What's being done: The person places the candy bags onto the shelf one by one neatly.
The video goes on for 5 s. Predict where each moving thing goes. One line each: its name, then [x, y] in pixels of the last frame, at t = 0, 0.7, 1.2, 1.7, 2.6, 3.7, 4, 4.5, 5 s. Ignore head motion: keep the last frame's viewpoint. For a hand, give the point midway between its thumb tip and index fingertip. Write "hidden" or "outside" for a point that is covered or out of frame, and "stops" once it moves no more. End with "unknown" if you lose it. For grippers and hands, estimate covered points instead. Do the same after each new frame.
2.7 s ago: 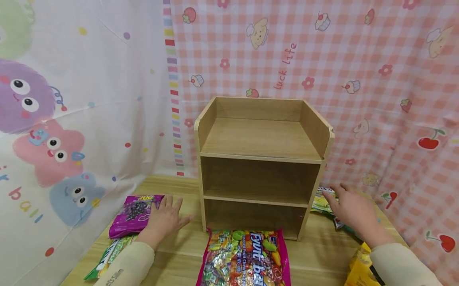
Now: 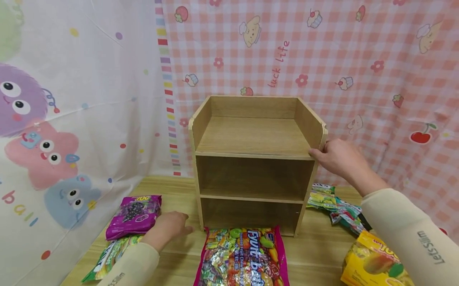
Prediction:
left hand: [191, 219] [201, 226] [217, 229] [233, 226] [237, 227] [222, 241] [221, 242] [220, 246] [225, 236]

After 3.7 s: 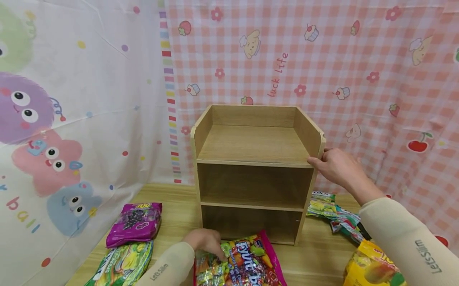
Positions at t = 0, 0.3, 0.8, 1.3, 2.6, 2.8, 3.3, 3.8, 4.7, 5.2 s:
pink Fruit ball candy bag: [239, 267] [238, 267] [239, 266] [240, 260] [238, 235] [236, 225] [227, 194] [233, 161] [232, 141] [231, 142]
left hand: [223, 249] [221, 250] [220, 253] [226, 243] [232, 211] [228, 202] [221, 172] [220, 140] [216, 120] [234, 150]

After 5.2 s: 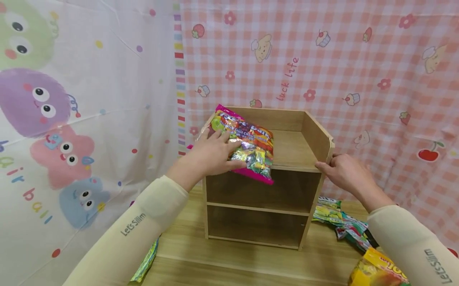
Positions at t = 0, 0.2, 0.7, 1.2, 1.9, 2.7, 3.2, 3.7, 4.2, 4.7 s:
pink Fruit ball candy bag: [242, 144] [244, 144] [246, 142] [248, 140] stops
left hand: [243, 152] [249, 153] [250, 144] [253, 147] [259, 149] [245, 150] [248, 143] [255, 140] [257, 145] [252, 148]

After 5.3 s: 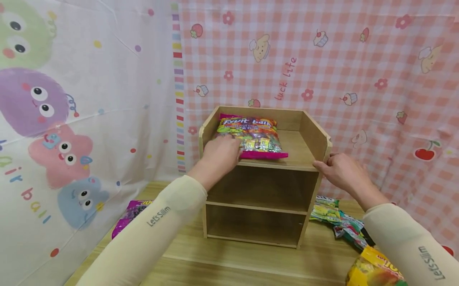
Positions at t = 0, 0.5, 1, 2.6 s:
left hand: [238, 149] [230, 140] [216, 125] [204, 149]

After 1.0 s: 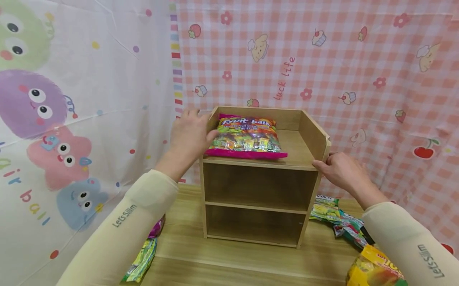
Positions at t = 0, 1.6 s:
left hand: [215, 125] [203, 149]

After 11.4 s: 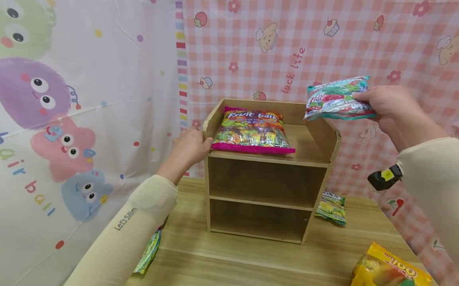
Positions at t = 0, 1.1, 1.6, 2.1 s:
teal candy bag: [339, 99] [298, 135] [297, 136] [293, 134]
right hand: [347, 94] [300, 110] [286, 136] [287, 140]

